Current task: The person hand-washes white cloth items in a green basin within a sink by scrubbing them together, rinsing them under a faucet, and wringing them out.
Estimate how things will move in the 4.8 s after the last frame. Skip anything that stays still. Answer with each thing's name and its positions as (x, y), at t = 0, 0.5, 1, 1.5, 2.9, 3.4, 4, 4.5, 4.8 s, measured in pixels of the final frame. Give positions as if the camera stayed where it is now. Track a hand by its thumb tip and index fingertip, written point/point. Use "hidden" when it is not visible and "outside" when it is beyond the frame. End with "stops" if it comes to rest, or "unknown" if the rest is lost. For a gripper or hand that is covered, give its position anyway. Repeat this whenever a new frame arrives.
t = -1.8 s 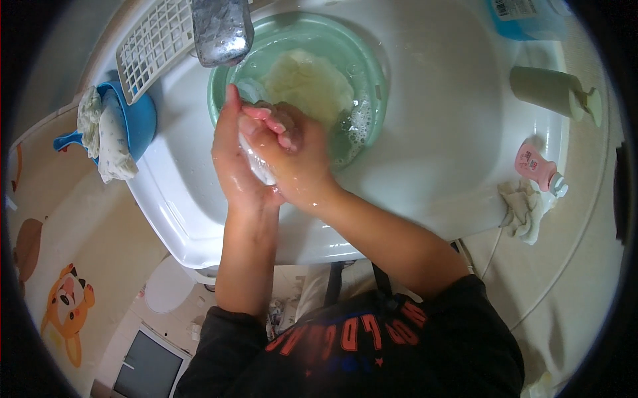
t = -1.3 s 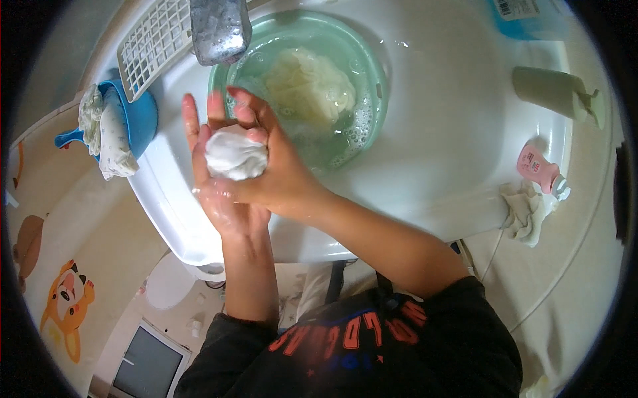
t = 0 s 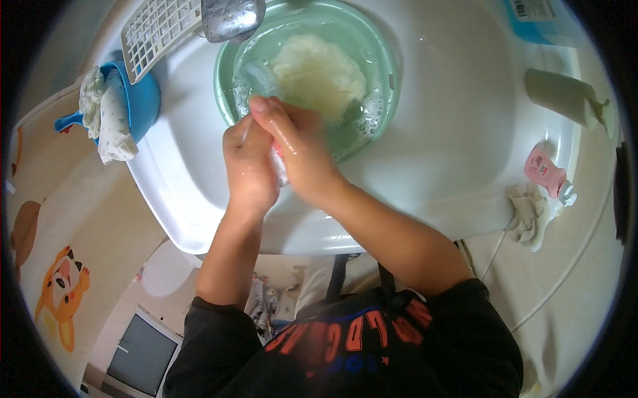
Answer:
white cloth garment: (279, 164) (288, 134) (228, 163) (256, 217) outside outside (130, 232) outside hidden
left hand: (263, 111)/(280, 119) (279, 103)/(293, 124) (190, 145)/(196, 117) (225, 198)/(199, 190) unknown
right hand: (256, 100)/(262, 138) (280, 86)/(279, 125) (230, 133)/(229, 127) (299, 221)/(284, 167) unknown

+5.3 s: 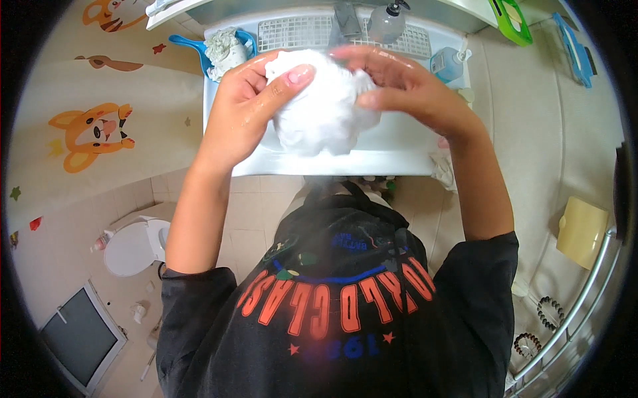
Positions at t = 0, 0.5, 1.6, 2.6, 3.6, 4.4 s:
white cloth garment: (319, 101) (335, 86) (350, 110) (345, 124) (351, 117) (375, 102)
left hand: (305, 78)/(309, 73) (298, 95)/(317, 78) (326, 142)/(329, 105) (352, 120)/(355, 126) (344, 122)/(343, 121) (397, 103)/(380, 118)
right hand: (365, 100)/(348, 73) (322, 76)/(317, 53) (339, 141)/(320, 113) (341, 101)/(343, 99) (353, 120)/(353, 115) (355, 76)/(359, 67)

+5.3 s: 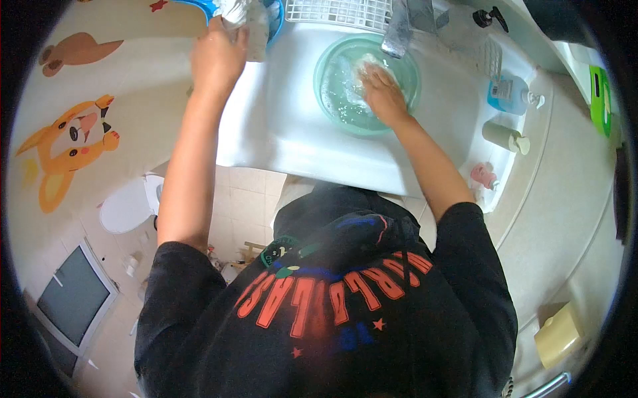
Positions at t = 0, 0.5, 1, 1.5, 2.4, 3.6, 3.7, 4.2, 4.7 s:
white cloth garment: (235, 14) (244, 29) stops
pale yellow underwear with blue waistband: (365, 74) (360, 81) (372, 73) (362, 85) (359, 84) (379, 113) (383, 116) (379, 83) (368, 93)
left hand: (248, 29)/(221, 23) (284, 84)/(285, 68) (346, 87)/(359, 76) (298, 60)/(294, 53) (346, 95)/(357, 84) (258, 92)/(289, 67) (249, 82)/(274, 74) (273, 68)/(274, 56) (288, 88)/(320, 77)
right hand: (368, 90)/(366, 70) (364, 100)/(362, 68) (380, 100)/(381, 90) (431, 91)/(435, 85) (379, 100)/(377, 91) (508, 141)/(496, 120) (515, 145)/(504, 130) (479, 115)/(476, 105) (439, 106)/(424, 99)

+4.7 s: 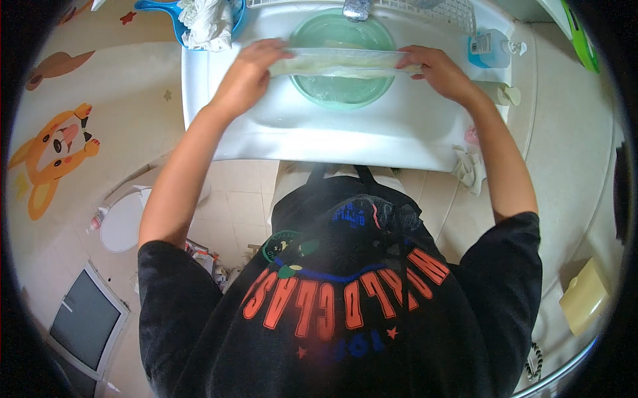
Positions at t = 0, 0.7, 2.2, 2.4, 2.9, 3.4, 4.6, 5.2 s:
pale yellow underwear with blue waistband: (341, 64) (339, 72) (341, 69) (348, 71) (320, 78) (322, 71) (352, 50) (349, 42)
left hand: (258, 71)/(288, 55) (284, 80)/(299, 72) (244, 52)/(231, 50) (252, 45)/(239, 38) (317, 60)/(313, 45) (298, 55)/(275, 45) (327, 35)/(354, 28) (349, 44)/(345, 37)
right hand: (419, 68)/(401, 63) (385, 70)/(371, 68) (447, 51)/(455, 43) (453, 44)/(458, 26) (364, 72)/(356, 49) (357, 46)/(336, 52) (385, 51)/(368, 49) (371, 32)/(350, 32)

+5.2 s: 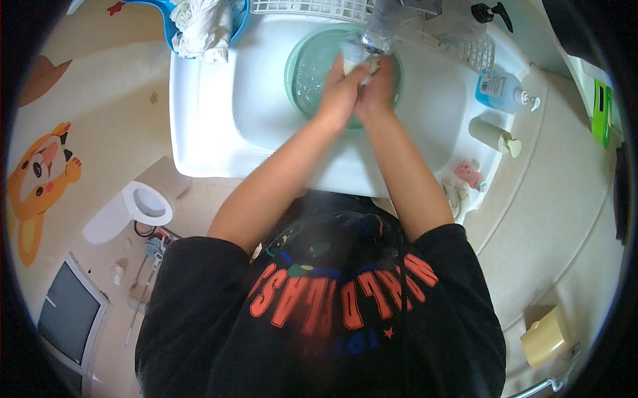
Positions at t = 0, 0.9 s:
pale yellow underwear with blue waistband: (357, 62) (352, 78)
right hand: (383, 53)/(359, 48) (352, 64)/(349, 64)

